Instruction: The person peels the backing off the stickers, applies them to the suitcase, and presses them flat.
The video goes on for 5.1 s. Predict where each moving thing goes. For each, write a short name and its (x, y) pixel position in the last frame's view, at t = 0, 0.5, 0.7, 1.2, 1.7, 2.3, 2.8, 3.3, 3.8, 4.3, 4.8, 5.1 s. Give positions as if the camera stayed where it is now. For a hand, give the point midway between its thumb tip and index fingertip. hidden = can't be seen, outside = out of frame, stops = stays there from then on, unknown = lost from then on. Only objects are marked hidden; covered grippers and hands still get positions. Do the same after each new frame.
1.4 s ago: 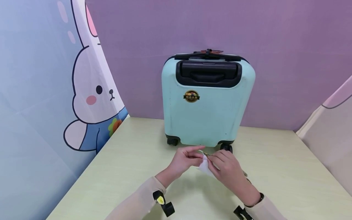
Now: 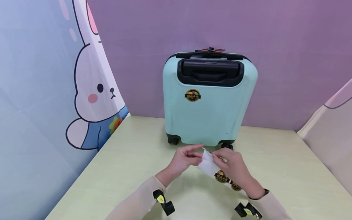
round black and gold sticker: (212, 153) (213, 153) (213, 153) (215, 153) (216, 153) (217, 151) (219, 151) (223, 150) (233, 147) (242, 143) (246, 137) (246, 133)
round black and gold sticker: (222, 177) (222, 177) (222, 177) (222, 177) (221, 177) (221, 177) (218, 175) (214, 176) stops
left hand: (202, 153) (201, 154) (201, 154) (201, 154) (200, 154) (199, 155) (196, 155) (193, 156) (192, 158) (190, 158) (190, 153) (190, 149)
right hand: (212, 157) (214, 156) (215, 155) (218, 153) (220, 152) (223, 151) (224, 150) (229, 149) (239, 146) (249, 142) (254, 136) (254, 134)

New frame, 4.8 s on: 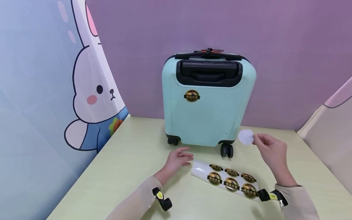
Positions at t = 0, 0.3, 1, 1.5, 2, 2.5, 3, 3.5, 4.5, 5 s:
round black and gold sticker: (246, 137) (245, 133) (235, 133) (224, 140) (213, 148) (210, 153) (209, 154) (205, 154) (207, 155) (207, 156)
left hand: (189, 153) (190, 149) (196, 145) (200, 146) (205, 149) (204, 151) (203, 151) (198, 150) (200, 151) (201, 152)
right hand: (253, 137) (253, 134) (242, 135) (228, 143) (218, 153) (214, 161) (213, 162) (215, 159) (212, 149) (209, 152)

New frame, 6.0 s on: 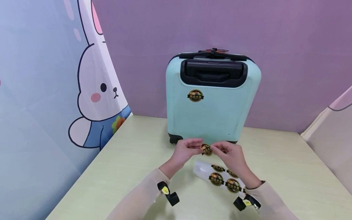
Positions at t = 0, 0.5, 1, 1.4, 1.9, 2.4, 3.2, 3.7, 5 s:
round black and gold sticker: (206, 150) (207, 147) (208, 142) (208, 136) (209, 130) (212, 122) (215, 108) (215, 102) (215, 98)
left hand: (202, 146) (202, 141) (199, 138) (200, 136) (200, 129) (203, 121) (205, 106) (206, 101) (206, 101)
right hand: (211, 149) (211, 146) (213, 140) (214, 135) (216, 129) (219, 122) (223, 109) (224, 105) (222, 104)

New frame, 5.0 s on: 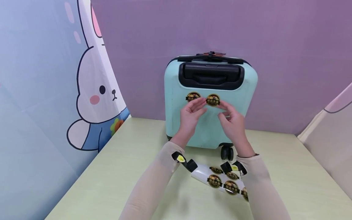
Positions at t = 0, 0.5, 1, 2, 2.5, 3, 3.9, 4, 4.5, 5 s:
left hand: (204, 103) (204, 103) (203, 103) (197, 99) (193, 99) (193, 102) (195, 127) (196, 131) (196, 142) (194, 148)
right hand: (220, 106) (219, 106) (220, 109) (237, 93) (222, 90) (218, 92) (212, 100) (211, 101) (209, 107) (207, 123)

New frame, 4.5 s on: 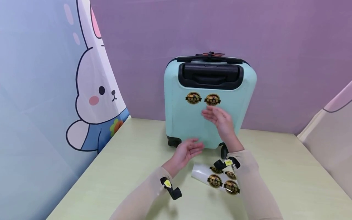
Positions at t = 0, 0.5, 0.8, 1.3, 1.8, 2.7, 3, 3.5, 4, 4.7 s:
white sticker backing sheet: (224, 180) (224, 180) (224, 180) (224, 180) (224, 180) (221, 178) (222, 177) (222, 171) (221, 167) (219, 164)
round black and gold sticker: (215, 181) (215, 181) (215, 181) (215, 181) (215, 181) (216, 182) (217, 179) (218, 173) (218, 170) (217, 168)
left hand: (196, 142) (193, 148) (192, 152) (190, 159) (189, 164) (192, 168) (193, 164) (193, 159) (195, 157) (194, 156)
right hand: (209, 107) (206, 123) (207, 134) (211, 151) (214, 170) (215, 183) (216, 180) (214, 174) (212, 169) (211, 168)

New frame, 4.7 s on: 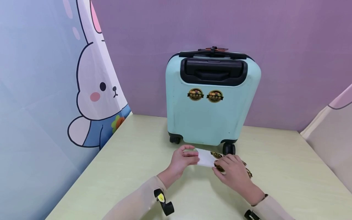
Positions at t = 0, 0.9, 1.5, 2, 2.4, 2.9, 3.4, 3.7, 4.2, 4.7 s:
white sticker backing sheet: (221, 162) (221, 163) (219, 161) (211, 156) (209, 155) (209, 155) (209, 155) (210, 156) (214, 159) (215, 157)
round black and gold sticker: (219, 166) (219, 166) (218, 163) (216, 160) (214, 159) (213, 159) (213, 157) (215, 157) (217, 158) (218, 157)
left hand: (196, 154) (196, 154) (197, 155) (197, 155) (203, 157) (201, 156) (200, 156) stops
right hand: (213, 166) (212, 167) (211, 162) (210, 158) (208, 157) (208, 157) (210, 158) (211, 159) (213, 157) (216, 154)

